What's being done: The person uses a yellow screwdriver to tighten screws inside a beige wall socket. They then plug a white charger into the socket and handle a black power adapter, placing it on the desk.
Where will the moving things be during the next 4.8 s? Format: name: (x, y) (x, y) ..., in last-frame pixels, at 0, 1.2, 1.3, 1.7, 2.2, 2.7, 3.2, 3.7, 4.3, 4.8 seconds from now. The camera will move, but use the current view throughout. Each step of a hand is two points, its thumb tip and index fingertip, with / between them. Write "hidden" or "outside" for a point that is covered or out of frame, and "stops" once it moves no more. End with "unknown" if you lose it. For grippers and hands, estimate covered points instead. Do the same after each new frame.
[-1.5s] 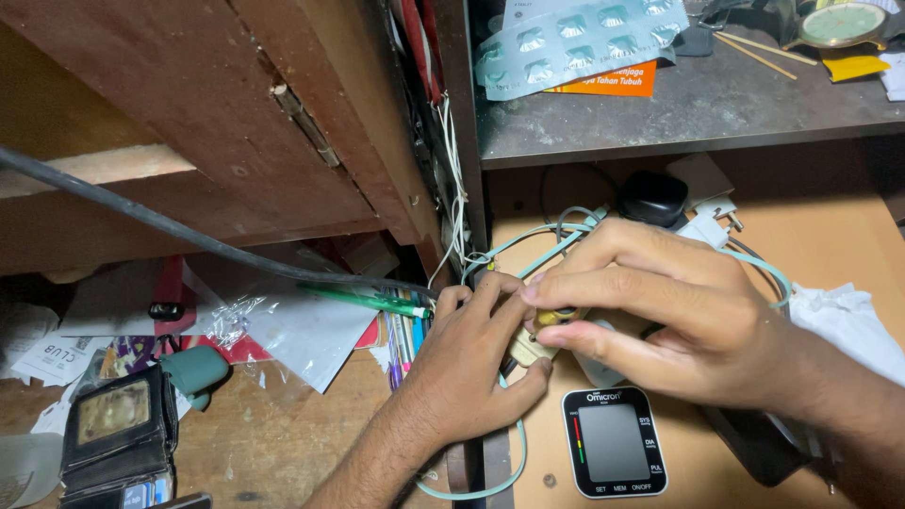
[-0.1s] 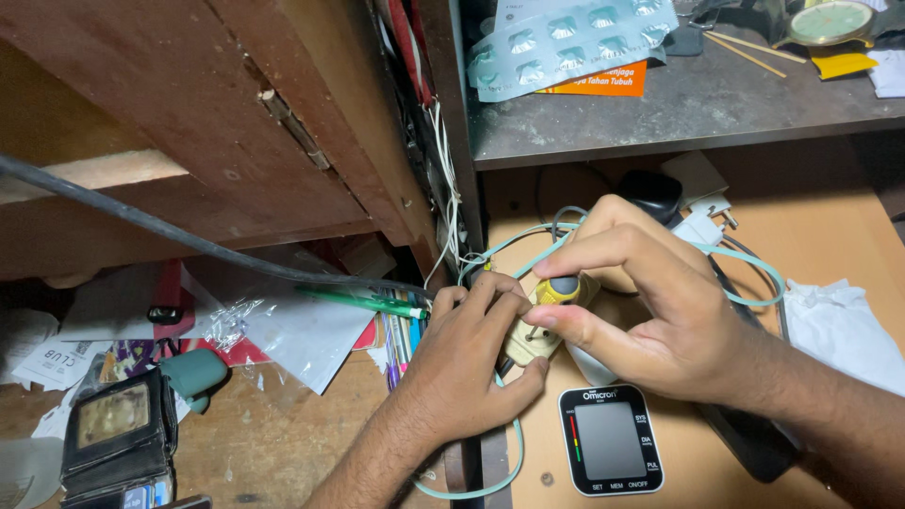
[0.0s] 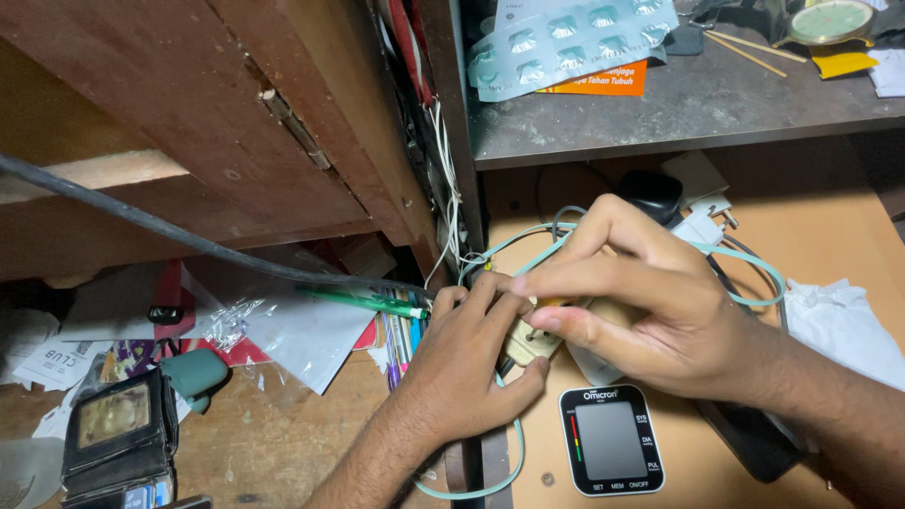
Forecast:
yellow screwdriver: (553, 301) (562, 295) (554, 308) (563, 315) (558, 291) (551, 298) (539, 311) (547, 305) (537, 310) (539, 322)
right hand: (543, 331)/(520, 278) (552, 325)/(550, 271) (555, 335)/(524, 279) (545, 342)/(538, 295) (545, 318)/(540, 265) (553, 317)/(537, 267) (562, 330)/(533, 299) (575, 310)/(527, 259) (576, 317)/(528, 284) (563, 351)/(535, 307)

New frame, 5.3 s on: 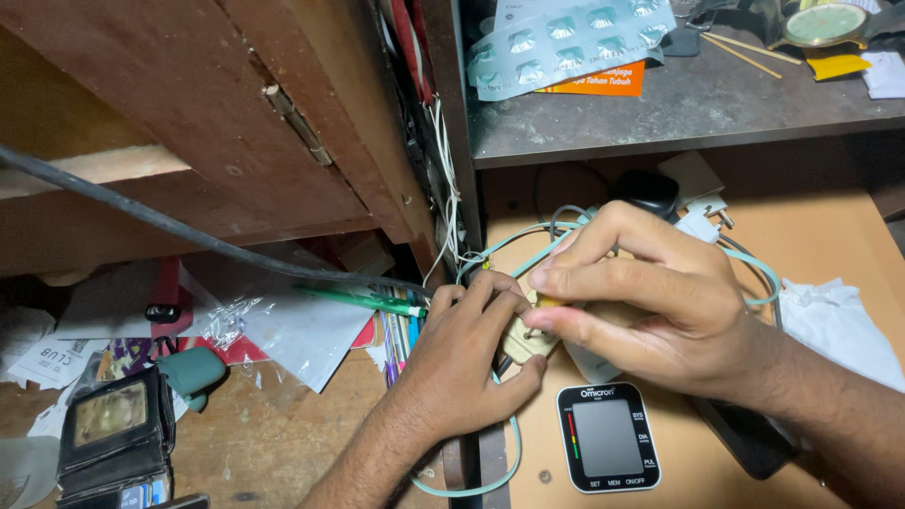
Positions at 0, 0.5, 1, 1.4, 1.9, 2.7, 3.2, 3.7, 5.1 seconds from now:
yellow screwdriver: (549, 301) (536, 303) (549, 307) (546, 302) (533, 315) (540, 309) (534, 305) (539, 305) (545, 293)
right hand: (539, 328)/(537, 285) (546, 324)/(538, 277) (549, 337)/(539, 290) (578, 307)/(521, 265) (550, 337)/(517, 286) (564, 320)/(539, 281) (572, 315)/(523, 276) (578, 315)/(527, 278) (569, 299)/(527, 249)

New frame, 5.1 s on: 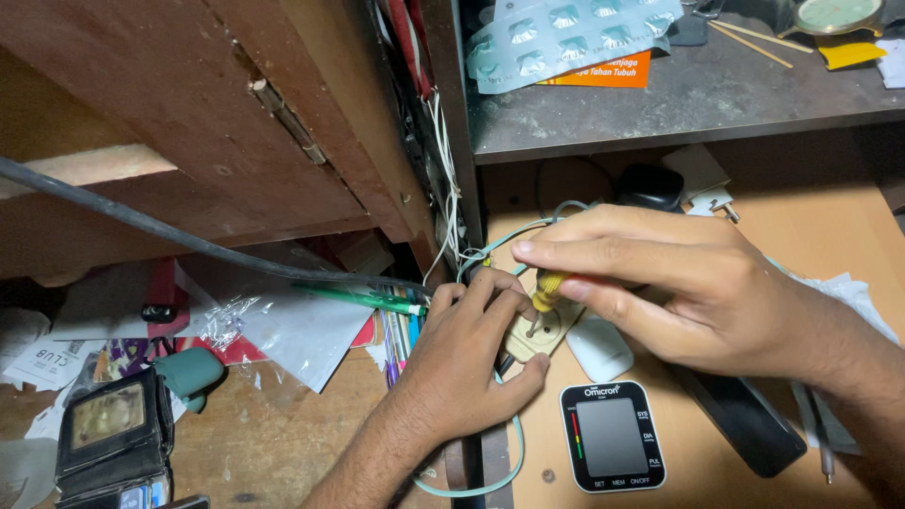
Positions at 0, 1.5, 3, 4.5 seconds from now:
right hand: (572, 295)/(529, 245) (542, 320)/(540, 264) (549, 283)/(543, 244) (558, 314)/(535, 264)

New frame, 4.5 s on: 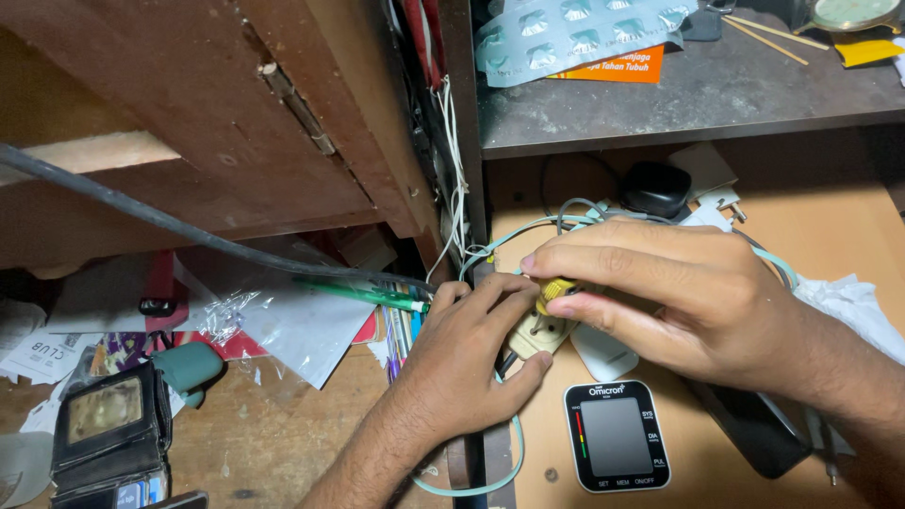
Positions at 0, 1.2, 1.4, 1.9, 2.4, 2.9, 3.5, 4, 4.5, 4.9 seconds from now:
yellow screwdriver: (553, 297) (565, 287) (567, 282) (571, 284) (566, 287) (568, 275) (559, 282) (553, 304) (552, 303) (558, 294)
right hand: (565, 313)/(542, 261) (581, 304)/(560, 251) (587, 294)/(564, 243) (601, 281)/(566, 261) (595, 287)/(561, 269) (599, 265)/(565, 245) (586, 285)/(540, 246) (588, 320)/(549, 270) (579, 321)/(547, 271) (588, 309)/(532, 259)

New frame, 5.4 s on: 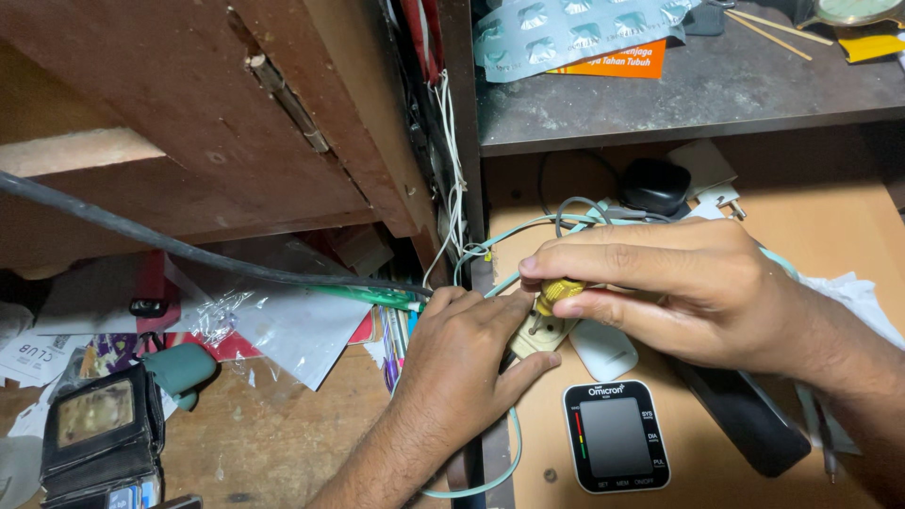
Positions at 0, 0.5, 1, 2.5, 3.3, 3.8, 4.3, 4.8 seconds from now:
yellow screwdriver: (554, 296) (552, 298) (568, 286) (615, 207) (611, 220) (607, 222) (615, 211) (649, 208)
beige double socket: (546, 327) (540, 330) (546, 321) (557, 303) stops
left hand: (556, 365)/(532, 294) (557, 368)/(534, 297) (553, 360)/(532, 285) (566, 348)/(537, 270) (570, 346)/(546, 270) (569, 344)/(543, 271) (567, 345)/(547, 270) (575, 349)/(546, 269)
right hand: (576, 310)/(546, 256) (567, 318)/(533, 267) (580, 307)/(551, 248) (614, 216)/(609, 155) (636, 234)/(587, 174) (628, 234)/(606, 180) (641, 220)/(608, 167) (694, 243)/(665, 155)

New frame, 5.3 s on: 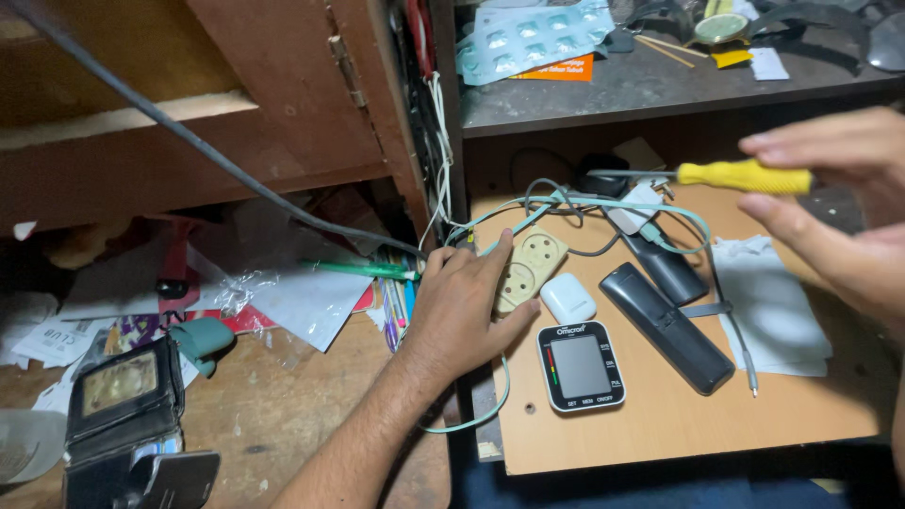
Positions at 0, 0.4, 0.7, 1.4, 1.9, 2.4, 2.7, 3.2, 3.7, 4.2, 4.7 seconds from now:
yellow screwdriver: (715, 175) (809, 266) (780, 284) (756, 284) (756, 284) (756, 284) (756, 284) (756, 284) (756, 284) (756, 284) hidden
beige double socket: (526, 269) (531, 275) (549, 276) (537, 283) (548, 291) (548, 292) (547, 293) (538, 282) (511, 268) (492, 268) (503, 257)
left hand: (536, 307)/(502, 235) (529, 311)/(513, 243) (544, 319)/(530, 247) (531, 323)/(515, 261) (532, 333)/(523, 269) (535, 337)/(518, 268) (533, 339)/(512, 260) (524, 325)/(505, 266) (505, 310)/(483, 253) (497, 307)/(468, 241) (499, 298)/(476, 253)
right hand: (753, 209)/(781, 162) (815, 303)/(859, 297) (777, 312)/(814, 305) (685, 411)/(756, 453) (635, 398)/(677, 424) (610, 414)/(641, 421) (606, 418)/(633, 422) (583, 436)/(608, 385) (555, 448)/(562, 369) (563, 449)/(573, 372) (672, 270)/(679, 230)

